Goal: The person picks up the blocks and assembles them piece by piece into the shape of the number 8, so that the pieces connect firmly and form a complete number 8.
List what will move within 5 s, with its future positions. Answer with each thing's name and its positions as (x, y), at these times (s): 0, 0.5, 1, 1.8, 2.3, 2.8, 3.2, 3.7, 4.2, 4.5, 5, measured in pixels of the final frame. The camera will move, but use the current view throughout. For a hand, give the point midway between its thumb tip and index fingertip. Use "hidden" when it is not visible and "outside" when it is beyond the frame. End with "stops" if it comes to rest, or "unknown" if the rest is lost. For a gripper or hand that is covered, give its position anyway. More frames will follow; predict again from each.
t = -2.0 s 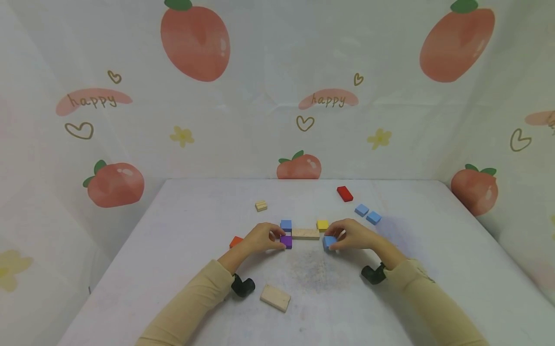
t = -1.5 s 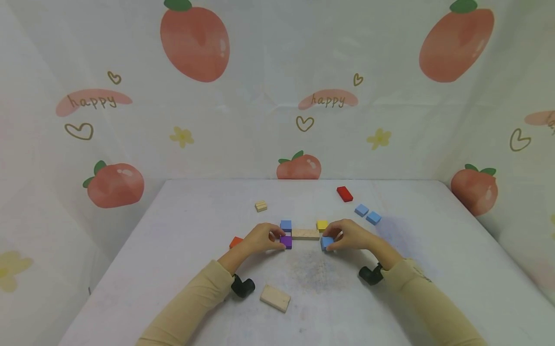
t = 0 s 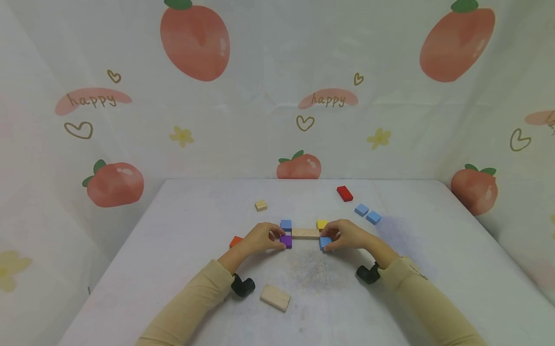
right hand: (321, 246) (321, 246) (321, 246) (320, 245) (321, 245) (322, 244) (330, 238) (343, 228) (366, 216) (373, 216) (375, 217)

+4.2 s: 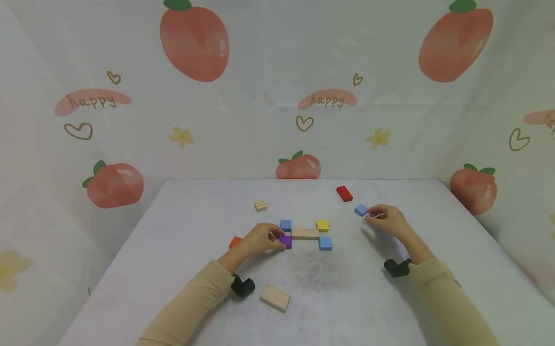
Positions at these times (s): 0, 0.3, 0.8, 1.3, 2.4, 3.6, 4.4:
light blue square block: (373, 217) (373, 217) (373, 218) (372, 217) (368, 216) (340, 229) (332, 239)
right hand: (365, 216) (372, 216) (375, 217) (375, 219) (370, 219) (340, 232) (334, 241)

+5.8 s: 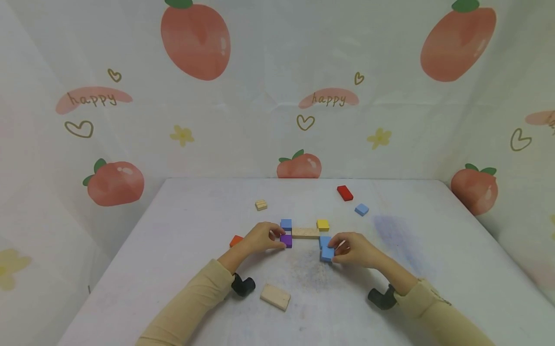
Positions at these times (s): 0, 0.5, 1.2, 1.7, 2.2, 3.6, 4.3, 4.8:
left hand: (283, 243) (283, 243) (283, 243) (283, 243) (283, 243) (258, 227) (237, 238) (233, 246)

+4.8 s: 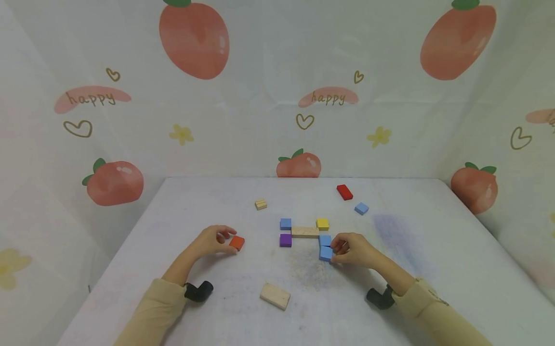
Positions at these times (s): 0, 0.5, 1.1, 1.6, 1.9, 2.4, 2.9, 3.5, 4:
orange square block: (237, 243) (238, 243) (248, 242) (265, 248) (270, 251) (276, 252) (282, 253) stops
left hand: (233, 245) (231, 245) (243, 245) (258, 251) (264, 254) (271, 256) (277, 258) stops

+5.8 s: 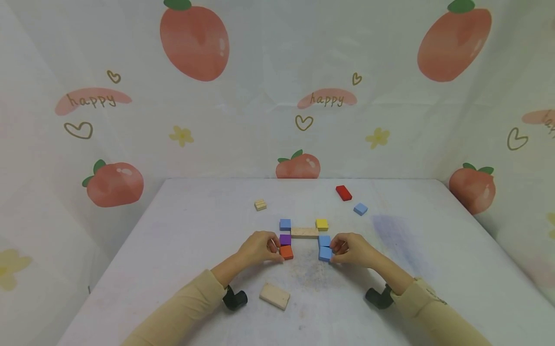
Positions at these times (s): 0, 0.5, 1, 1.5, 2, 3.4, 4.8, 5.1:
wide rectangular natural wood block: (275, 296) (275, 296) (275, 296) (275, 296) (275, 296) (275, 296) (285, 290) (295, 280)
right hand: (329, 258) (329, 258) (329, 258) (329, 258) (330, 255) (283, 297) (291, 293) (301, 284)

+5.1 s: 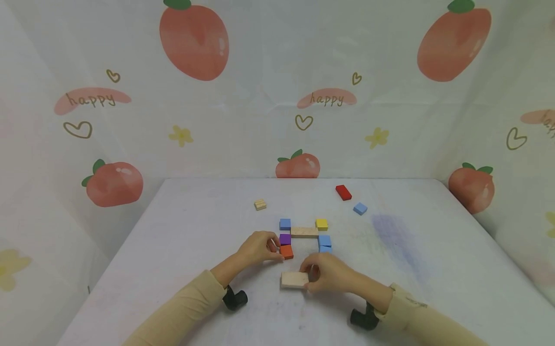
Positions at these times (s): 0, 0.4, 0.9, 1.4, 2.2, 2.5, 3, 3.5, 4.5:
wide rectangular natural wood block: (295, 280) (300, 273) (303, 267) (306, 263) stops
right hand: (300, 284) (306, 276) (309, 270) (311, 266) (312, 266) (311, 266) (312, 266) (311, 266) (325, 256)

